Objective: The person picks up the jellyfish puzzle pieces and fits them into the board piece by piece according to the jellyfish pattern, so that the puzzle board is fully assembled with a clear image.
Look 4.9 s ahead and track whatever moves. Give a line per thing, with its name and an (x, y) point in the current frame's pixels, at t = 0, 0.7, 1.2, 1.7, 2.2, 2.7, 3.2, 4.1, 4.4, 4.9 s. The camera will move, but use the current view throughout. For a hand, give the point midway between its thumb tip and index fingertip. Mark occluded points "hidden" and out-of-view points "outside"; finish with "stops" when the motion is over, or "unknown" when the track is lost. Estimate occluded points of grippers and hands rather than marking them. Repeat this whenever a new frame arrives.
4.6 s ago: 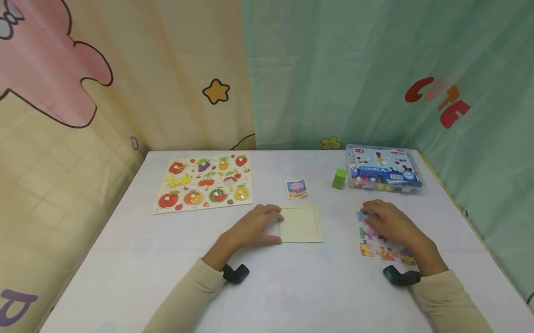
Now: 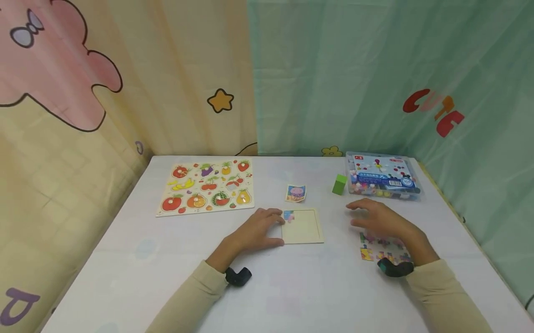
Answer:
pink jellyfish head jigsaw piece: hidden (379, 223) (378, 221) (350, 208) (301, 213) stops
right hand: (347, 215) (382, 224) (383, 224) (351, 210) (305, 213) (301, 216) (299, 216) (298, 216) (298, 217) (331, 212)

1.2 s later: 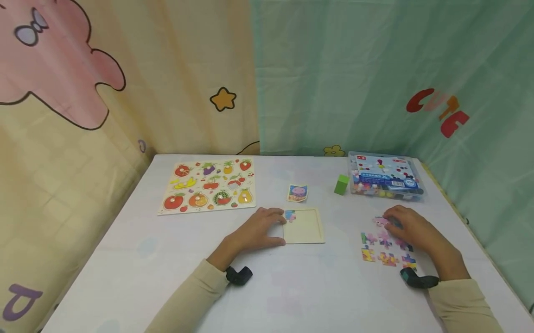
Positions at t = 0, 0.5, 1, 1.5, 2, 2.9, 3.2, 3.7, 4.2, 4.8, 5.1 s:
pink jellyfish head jigsaw piece: (380, 222) (352, 209) (303, 212) stops
right hand: (385, 225) (353, 211) (307, 213) (303, 216) (300, 216) (300, 216) (299, 217) (333, 212) (409, 230) stops

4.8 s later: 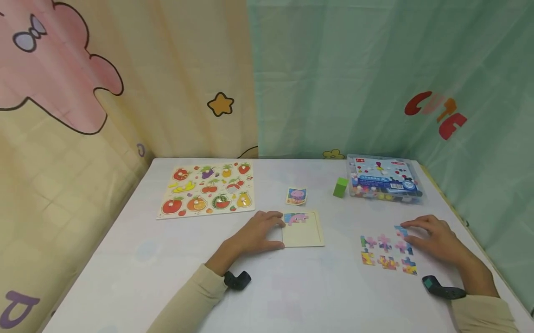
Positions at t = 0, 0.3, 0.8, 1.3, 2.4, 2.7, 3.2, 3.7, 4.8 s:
sky-blue corner jigsaw piece: (401, 230) (402, 229) (401, 230) (401, 230) (313, 217) stops
right hand: (406, 234) (407, 234) (407, 234) (405, 233) (315, 218) (314, 220) (313, 219) (312, 219) (370, 238)

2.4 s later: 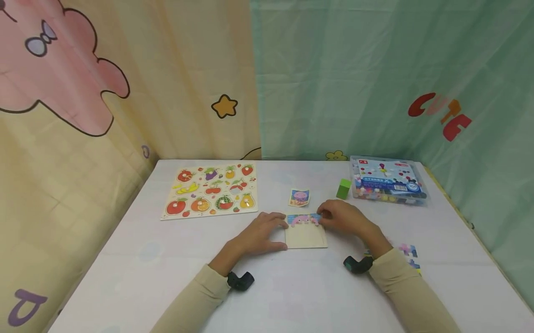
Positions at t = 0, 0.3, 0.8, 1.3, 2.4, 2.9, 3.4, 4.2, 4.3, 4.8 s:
green and pink edge jigsaw piece: (371, 244) (371, 244) (371, 244) (371, 244) (371, 244) (370, 244) (370, 243) (343, 222) (339, 217) (299, 224)
right hand: (318, 220) (317, 221) (316, 220) (315, 220) (374, 240) (373, 247) (372, 247) (345, 223) (339, 219) (301, 225)

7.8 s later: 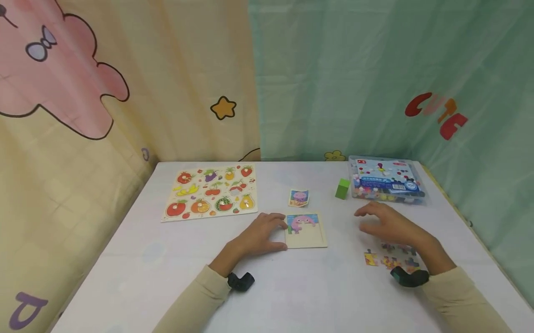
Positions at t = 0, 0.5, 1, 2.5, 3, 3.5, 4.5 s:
pink jellyfish body jigsaw piece: (388, 246) (387, 242) (387, 242) (305, 225) stops
right hand: (357, 224) (390, 246) (391, 249) (308, 228) (305, 231) stops

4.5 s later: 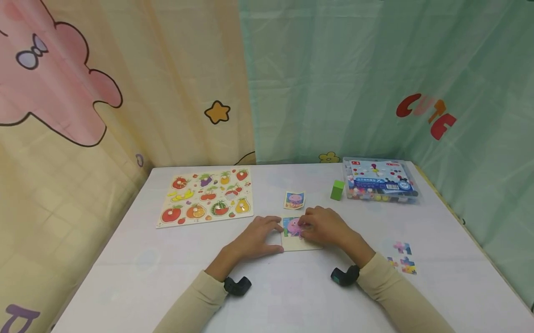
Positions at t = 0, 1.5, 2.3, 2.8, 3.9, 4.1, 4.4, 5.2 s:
pink and blue edge jigsaw piece: (403, 248) (403, 248) (402, 249) (398, 245) (308, 230) stops
right hand: (299, 232) (405, 243) (407, 252) (402, 248) (314, 232) (312, 233) stops

